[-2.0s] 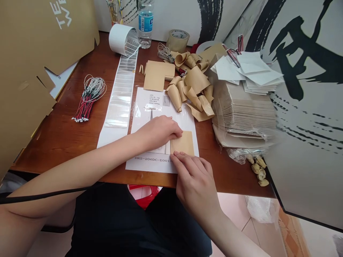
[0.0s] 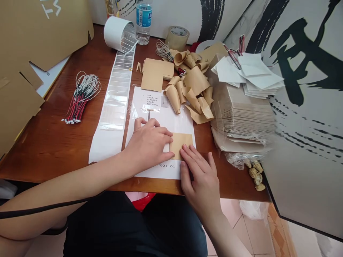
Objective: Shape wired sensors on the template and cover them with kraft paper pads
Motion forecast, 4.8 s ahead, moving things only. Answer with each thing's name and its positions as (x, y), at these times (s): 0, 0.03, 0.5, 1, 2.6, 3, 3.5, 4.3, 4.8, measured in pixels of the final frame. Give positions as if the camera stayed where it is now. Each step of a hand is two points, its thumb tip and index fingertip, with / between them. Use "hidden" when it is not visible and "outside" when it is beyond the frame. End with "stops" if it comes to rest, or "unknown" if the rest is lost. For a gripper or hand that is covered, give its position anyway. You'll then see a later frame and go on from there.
wired sensor with red, black and white leads: hidden hidden hidden hidden (136, 83) (157, 110) (156, 112) (159, 113) (160, 131)
white pad with kraft paper flap: (176, 146) (176, 146) (177, 147) (167, 146) stops
left hand: (173, 152)/(170, 145) (173, 152)/(170, 145) (177, 145)/(176, 142) (155, 119)/(159, 123) (97, 67)/(109, 64) (147, 109)/(151, 108) (145, 114)/(150, 108) (144, 116)/(145, 107) (147, 126)/(148, 124)
right hand: (184, 163)/(178, 151) (184, 163)/(178, 151) (193, 150)/(185, 145) (181, 82)/(169, 109) (174, 94)/(156, 96) (161, 110)/(159, 104) (158, 118)/(165, 113) (168, 107)/(165, 107) (158, 125)/(157, 122)

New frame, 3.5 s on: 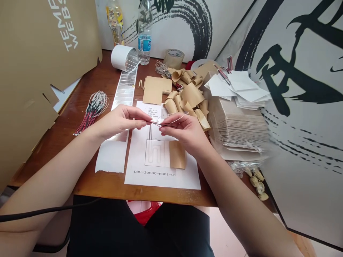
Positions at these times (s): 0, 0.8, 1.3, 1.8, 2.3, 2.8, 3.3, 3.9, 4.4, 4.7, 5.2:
wired sensor with red, black and white leads: (157, 124) (160, 125) (161, 141) (162, 153) (160, 137) (156, 123) (153, 143) (156, 154) (156, 156) (159, 154) (158, 139)
left hand: (147, 127)/(152, 121) (146, 128)/(148, 120) (149, 137)/(150, 135) (153, 141)/(151, 137) (157, 122)/(156, 122) (147, 109)/(142, 109) (160, 123)/(158, 120) (159, 125)/(163, 123) (159, 127)/(163, 127) (155, 127)/(158, 128) (151, 119)/(152, 125)
right hand: (159, 130)/(165, 125) (167, 121)/(165, 120) (159, 136)/(159, 133) (154, 152)/(155, 146) (167, 126)/(168, 119) (243, 107)/(194, 100) (157, 133)/(155, 132) (149, 140)/(147, 149) (148, 143)/(146, 151) (150, 138)/(150, 148) (159, 125)/(155, 126)

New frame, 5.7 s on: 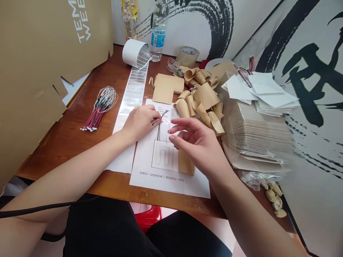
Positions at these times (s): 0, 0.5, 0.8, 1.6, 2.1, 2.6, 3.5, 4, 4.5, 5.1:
wired sensor with red, black and white leads: (162, 116) (160, 133) (158, 134) (163, 130) (164, 130) (171, 127) (167, 133) (161, 133) (159, 133) (163, 134)
left hand: (160, 119)/(160, 123) (157, 122)/(160, 122) (154, 120)/(159, 121) (161, 125)/(159, 122) (160, 124)/(159, 124) (160, 123)/(159, 124) (162, 125)/(159, 124) (159, 125)/(159, 123) (154, 123)/(160, 122) (162, 130)/(160, 122)
right hand: (168, 136)/(169, 124) (167, 138)/(166, 132) (164, 141)/(163, 132) (183, 132)/(182, 120) (204, 109)/(199, 118) (200, 111)/(194, 117) (170, 142)/(166, 132) (165, 139)/(161, 143) (160, 142)/(160, 147) (166, 135)/(177, 120)

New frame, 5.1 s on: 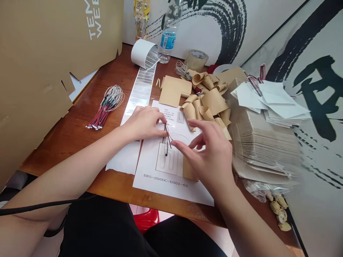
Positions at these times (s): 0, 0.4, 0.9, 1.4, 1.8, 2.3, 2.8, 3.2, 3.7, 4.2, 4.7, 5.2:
wired sensor with red, black and white leads: (168, 136) (171, 136) (175, 133) (176, 132) (175, 132) (175, 133) (169, 137) (170, 135) (170, 136) (169, 135) (170, 136) (175, 133)
right hand: (174, 138)/(187, 124) (167, 151)/(180, 153) (193, 136)/(188, 139) (197, 137)/(192, 140) (198, 136)/(197, 143) (195, 136)/(188, 139) (174, 152)/(183, 157) (170, 155)/(177, 163) (172, 156)/(175, 162) (172, 157)/(173, 162) (180, 152)/(180, 155) (190, 142)/(188, 145)

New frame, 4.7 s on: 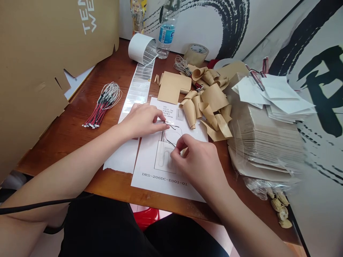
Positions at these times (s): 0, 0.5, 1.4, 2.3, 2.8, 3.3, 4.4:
wired sensor with red, black and white leads: (169, 134) (173, 131) (170, 133) (174, 131) (174, 131) (174, 128) (176, 131)
right hand: (179, 150)/(179, 153) (188, 140)/(186, 143) (181, 148)/(175, 156) (184, 136)/(185, 138) (176, 136)/(179, 137) (184, 135)/(181, 137) (191, 138)/(187, 142)

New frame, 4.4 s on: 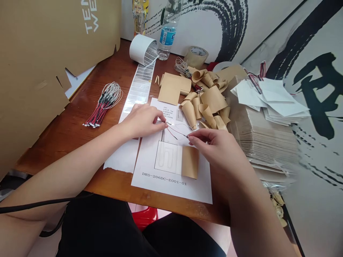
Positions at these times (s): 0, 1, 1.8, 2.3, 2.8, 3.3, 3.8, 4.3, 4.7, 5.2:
wired sensor with red, black and white leads: (176, 131) (176, 132) (174, 131) (172, 132) (170, 136) (169, 136) (168, 134) stops
right hand: (191, 138)/(187, 142) (191, 140)/(191, 143) (188, 148)/(184, 149) (186, 142)/(186, 150) (180, 147)/(179, 154) (177, 147)/(179, 142) (173, 143)/(167, 144) (175, 142)/(166, 143) (171, 143)/(166, 145) (167, 146)/(165, 153)

